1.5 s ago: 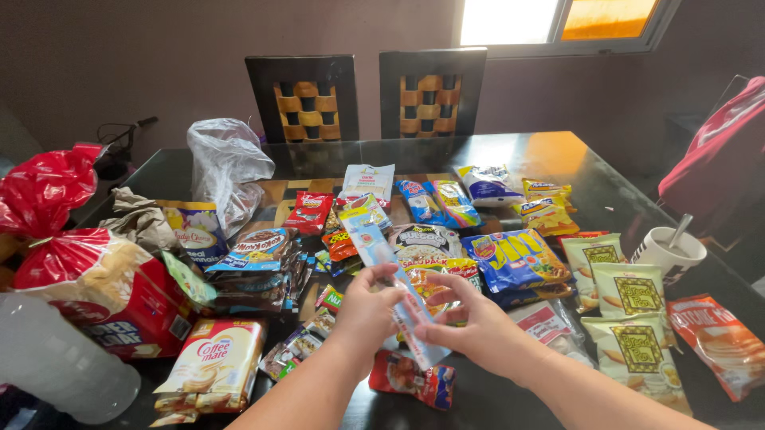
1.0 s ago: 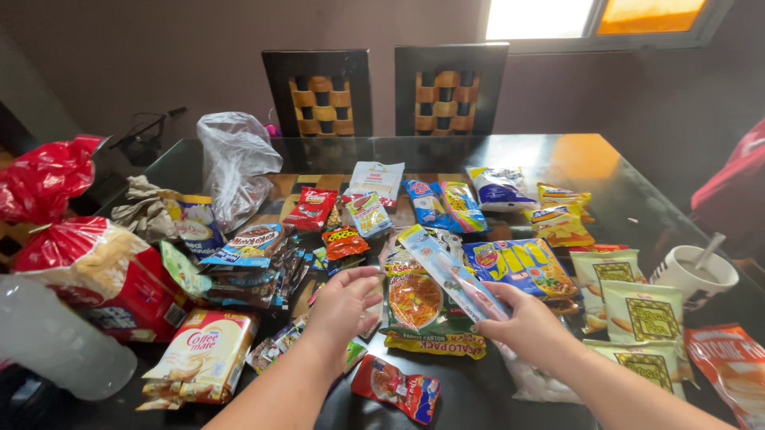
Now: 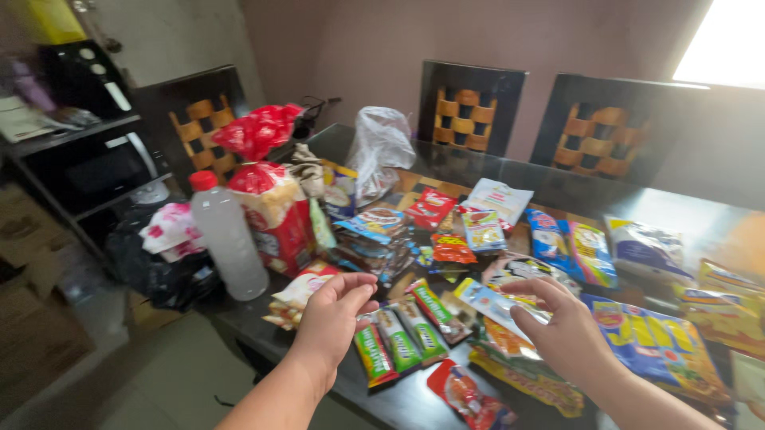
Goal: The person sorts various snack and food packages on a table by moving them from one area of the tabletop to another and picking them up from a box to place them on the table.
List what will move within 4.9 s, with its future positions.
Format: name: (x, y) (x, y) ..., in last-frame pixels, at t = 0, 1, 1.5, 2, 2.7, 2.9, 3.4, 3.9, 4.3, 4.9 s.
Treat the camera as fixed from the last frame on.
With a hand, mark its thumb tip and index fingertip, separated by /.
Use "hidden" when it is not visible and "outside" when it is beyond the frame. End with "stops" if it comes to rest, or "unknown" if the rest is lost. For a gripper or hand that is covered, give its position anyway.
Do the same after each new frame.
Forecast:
left hand: (367, 287)/(375, 283) outside outside outside outside outside outside outside outside outside
right hand: (509, 309)/(505, 289) outside outside outside outside outside outside outside outside outside

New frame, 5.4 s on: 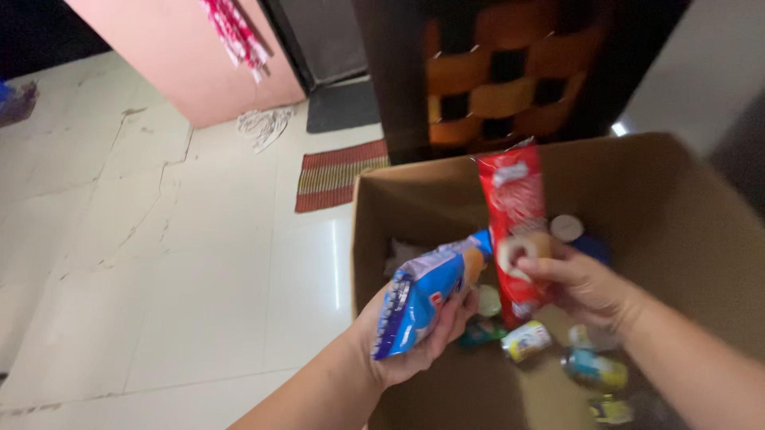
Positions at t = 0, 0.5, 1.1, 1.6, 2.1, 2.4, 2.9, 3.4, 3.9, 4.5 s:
blue Cream Roll packet: (428, 293) (404, 245) outside outside outside outside hidden hidden hidden hidden
red Cream Roll packet: (518, 233) (510, 236) outside outside outside outside outside hidden hidden hidden
left hand: (434, 268)/(467, 283) (424, 305)/(437, 276) outside outside outside outside unknown
right hand: (520, 259)/(497, 237) (518, 251)/(477, 248) outside outside outside outside unknown

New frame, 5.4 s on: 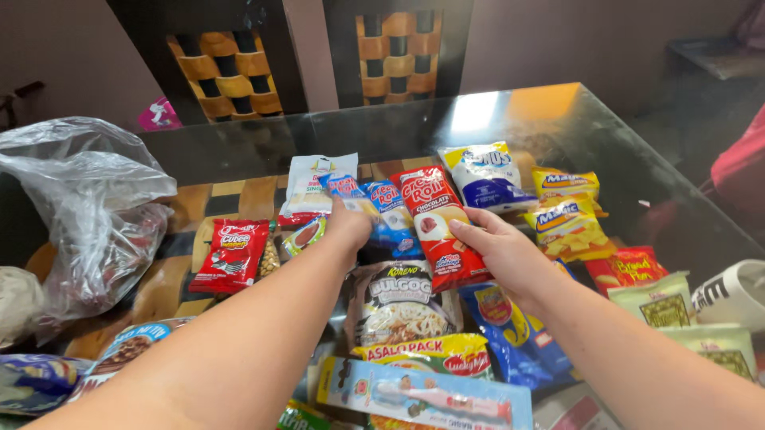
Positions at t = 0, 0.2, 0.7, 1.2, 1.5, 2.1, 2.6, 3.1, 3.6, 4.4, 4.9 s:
red Cream Roll packet: (439, 225) (435, 216) (387, 204) (394, 204) (394, 204) hidden hidden hidden hidden hidden hidden
left hand: (376, 218)/(349, 196) (381, 210)/(350, 201) (368, 215)/(352, 202) (326, 287)/(319, 258) (238, 370)/(229, 319) unknown
right hand: (456, 222)/(448, 214) (447, 212)/(445, 204) (390, 238)/(390, 202) (399, 272)/(385, 245) (329, 339)/(301, 308) unknown

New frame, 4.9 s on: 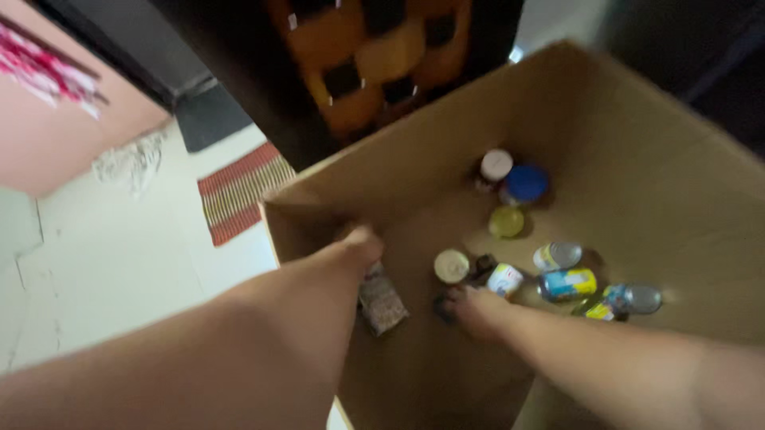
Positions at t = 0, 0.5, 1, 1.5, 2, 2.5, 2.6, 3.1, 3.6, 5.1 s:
blue-green Eden cheese packet: (447, 307) (456, 301) (441, 269) (456, 260) (595, 339) outside hidden hidden hidden hidden
pink Berry Knots bag: hidden (373, 254) (376, 255) (378, 259) (474, 319) outside outside hidden hidden hidden
pale oats snack packet with orange lettering: (381, 302) (381, 302) (390, 275) (401, 302) (436, 389) outside outside hidden hidden hidden
left hand: (378, 232)/(372, 222) (390, 259)/(381, 253) (389, 263)/(376, 259) (383, 254)/(370, 264) (452, 282)/(506, 325) outside outside unknown
right hand: (467, 322)/(447, 308) (466, 305)/(454, 301) (435, 280)/(434, 267) (441, 280)/(447, 248) (568, 327)/(557, 258) unknown

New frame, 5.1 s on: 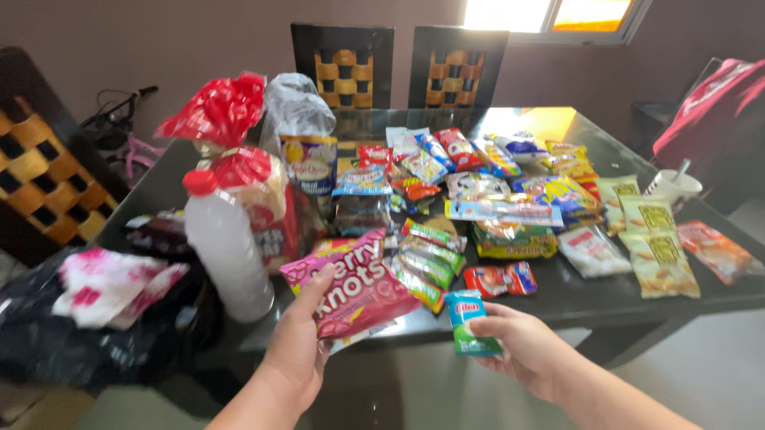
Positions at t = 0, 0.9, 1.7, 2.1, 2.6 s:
blue-green Eden cheese packet: (473, 324) (536, 281) (526, 277) stops
pink Berry Knots bag: (349, 287) (458, 223) (545, 211) (568, 194) (593, 180)
pale oats snack packet with orange lettering: (359, 336) (466, 258) (501, 219) (517, 201) (532, 184)
left hand: (324, 273)/(345, 273) (438, 213)/(449, 215) (539, 193)/(529, 206) (506, 166)/(516, 185) (526, 178)/(529, 169)
right hand: (472, 323)/(464, 308) (544, 281)/(548, 261) (563, 202)/(541, 198) (587, 180)/(571, 181) (607, 173)/(600, 171)

